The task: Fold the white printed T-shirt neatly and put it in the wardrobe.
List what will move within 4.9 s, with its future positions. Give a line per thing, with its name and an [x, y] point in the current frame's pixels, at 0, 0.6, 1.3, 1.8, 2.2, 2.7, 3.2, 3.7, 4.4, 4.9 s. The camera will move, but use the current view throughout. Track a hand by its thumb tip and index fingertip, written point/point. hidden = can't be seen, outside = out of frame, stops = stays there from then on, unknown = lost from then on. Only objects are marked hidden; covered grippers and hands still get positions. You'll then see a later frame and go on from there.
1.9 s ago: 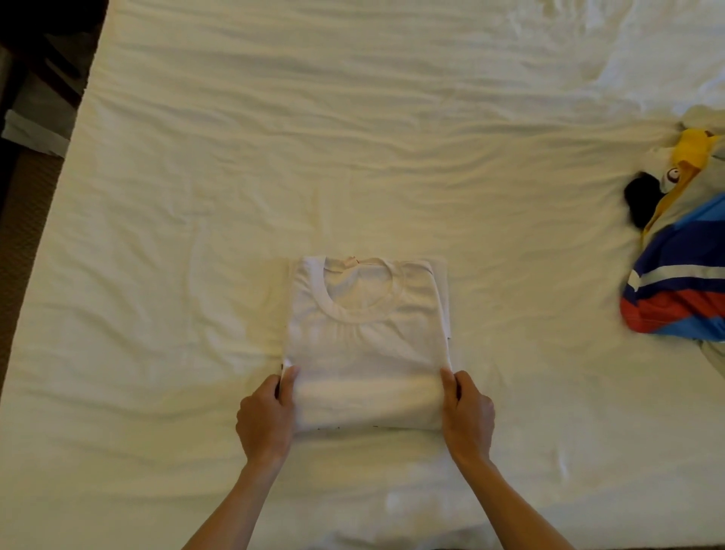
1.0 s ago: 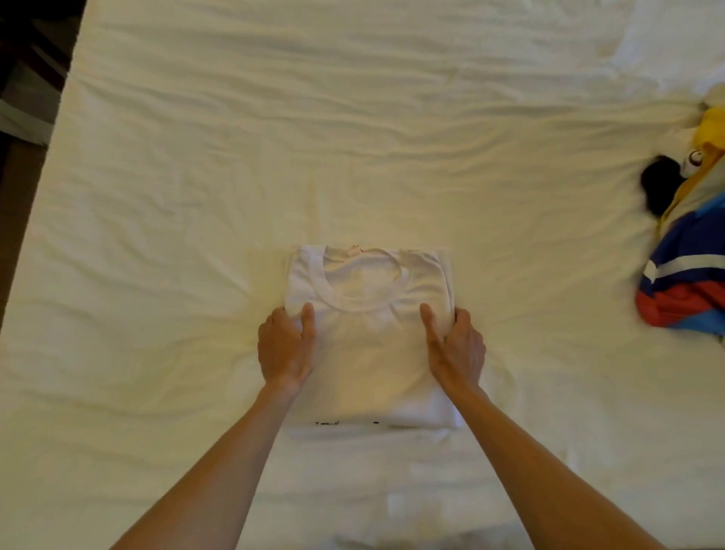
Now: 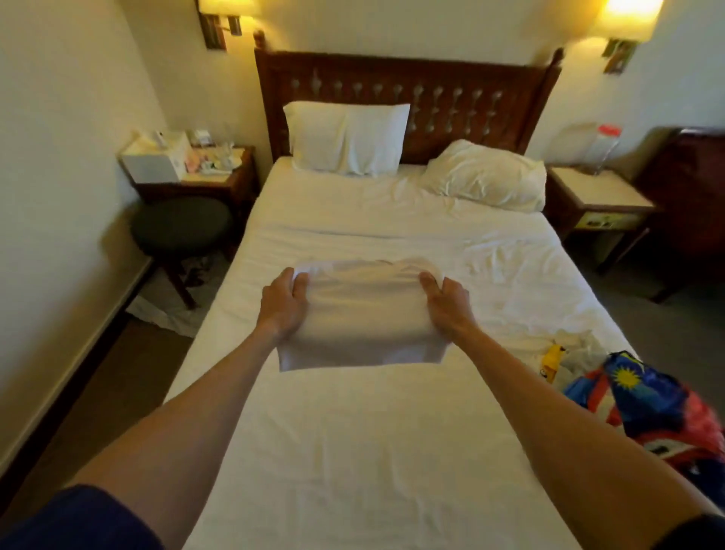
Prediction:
white printed T-shirt: [364, 314] [197, 189] hidden hidden hidden hidden hidden hidden hidden hidden
left hand: [304, 274]/[299, 288] outside unknown
right hand: [424, 274]/[430, 294] [307, 65]/[330, 115] unknown

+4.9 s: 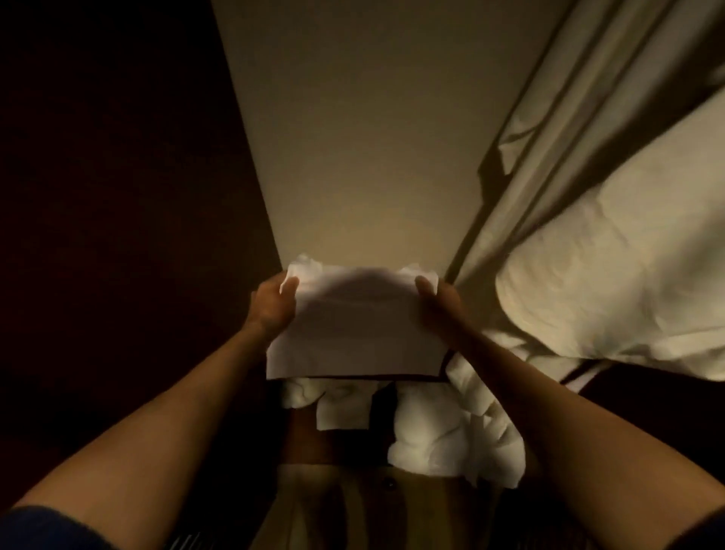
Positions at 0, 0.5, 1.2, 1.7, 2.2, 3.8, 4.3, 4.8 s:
white printed T-shirt: [358, 322] [332, 336] [330, 322] [328, 322] [329, 328] hidden [328, 326] [324, 329]
left hand: [297, 276]/[299, 289] [295, 317]/[293, 316] [294, 321]/[290, 325] [290, 332]/[292, 334] [297, 305]/[292, 313] unknown
right hand: [420, 277]/[416, 287] [366, 320]/[365, 324] [360, 311]/[365, 318] [359, 331]/[363, 329] [361, 310]/[370, 317] unknown

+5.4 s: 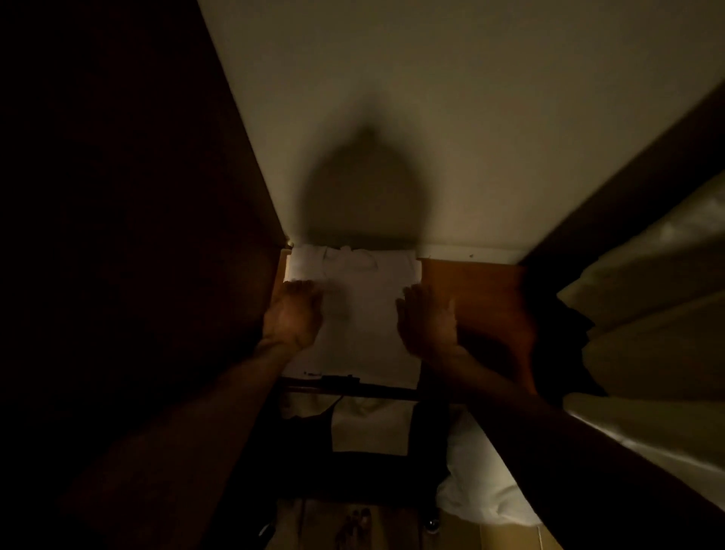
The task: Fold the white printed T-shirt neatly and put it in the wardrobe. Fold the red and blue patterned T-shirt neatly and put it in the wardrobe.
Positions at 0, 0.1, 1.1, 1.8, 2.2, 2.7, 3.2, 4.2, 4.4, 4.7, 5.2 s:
right hand: [403, 300]/[410, 288] [415, 282]/[416, 280] unknown

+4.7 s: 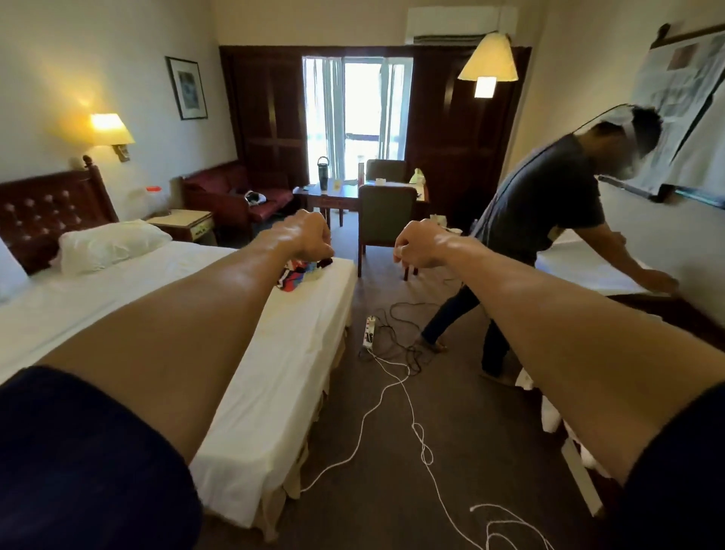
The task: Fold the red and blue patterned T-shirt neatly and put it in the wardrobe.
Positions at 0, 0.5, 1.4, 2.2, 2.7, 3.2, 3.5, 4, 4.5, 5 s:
red and blue patterned T-shirt: [297, 271] [297, 271] [297, 271] [297, 271] [284, 265] [288, 242] [282, 217] [243, 178] [213, 178] [212, 180]
left hand: [333, 252]/[327, 253] [332, 192]/[328, 193] [316, 184]/[314, 186] [301, 237]/[301, 239] [305, 259]/[292, 265] [288, 230]/[287, 230] [261, 188]/[262, 191] [219, 126]/[219, 132] [198, 107]/[185, 114] [166, 120]/[173, 119]
right hand: [398, 251]/[395, 258] [376, 188]/[375, 195] [338, 184]/[338, 188] [309, 228]/[309, 232] [307, 244]/[301, 246] [296, 218]/[294, 219] [275, 181]/[269, 180] [244, 122]/[238, 123] [208, 109]/[209, 116] [209, 107]/[212, 115]

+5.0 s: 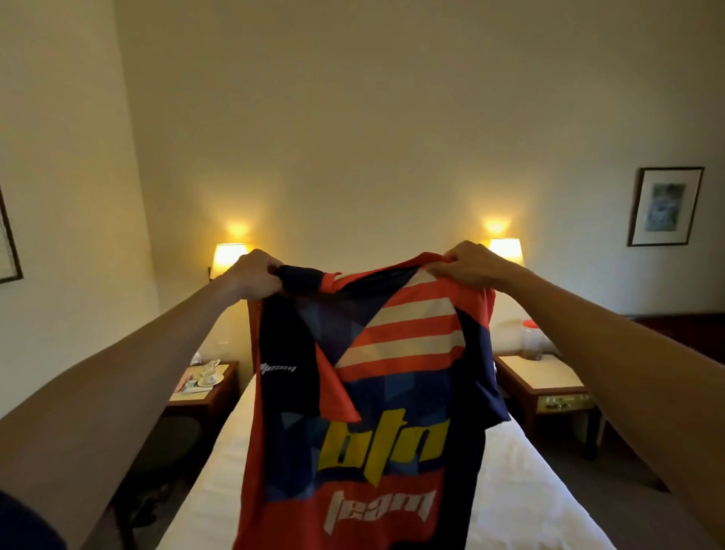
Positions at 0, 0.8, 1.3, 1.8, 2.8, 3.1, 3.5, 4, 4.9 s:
red and blue patterned T-shirt: [372, 417] [381, 382] [372, 426] [317, 423] [288, 488] outside outside outside outside
left hand: [281, 287]/[286, 287] [269, 258]/[259, 265] [250, 281]/[250, 274] [212, 275]/[215, 281] [297, 293]/[303, 296] [408, 439]/[412, 444] outside outside outside
right hand: [426, 262]/[440, 279] [456, 238]/[463, 250] [444, 267]/[444, 277] [404, 259]/[407, 279] [370, 411]/[360, 405] outside outside outside outside

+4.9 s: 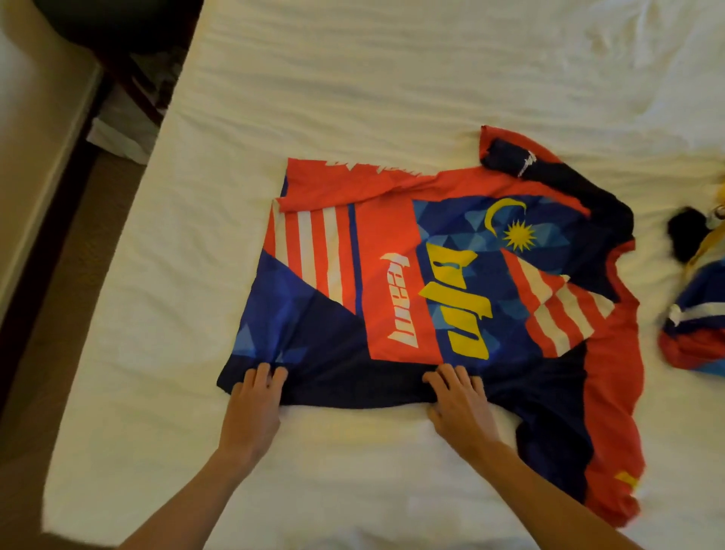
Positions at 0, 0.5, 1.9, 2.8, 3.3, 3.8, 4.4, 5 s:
red and blue patterned T-shirt: [436, 289] [425, 296] [462, 288] [447, 271] [441, 269] [437, 282] [423, 263] [420, 265]
left hand: [257, 422]/[275, 389] [432, 404]/[443, 375] [566, 324]/[555, 312] [530, 250]/[534, 221] [462, 213]/[473, 203] [326, 191]/[328, 183] [325, 152]/[315, 159] [299, 149]/[290, 161]
right hand: [436, 413]/[430, 387] [517, 400]/[526, 373] [644, 271]/[642, 284] [545, 165]/[535, 161] [508, 186]/[497, 177] [414, 172]/[412, 168] [401, 159]/[411, 171] [374, 198]/[382, 175]

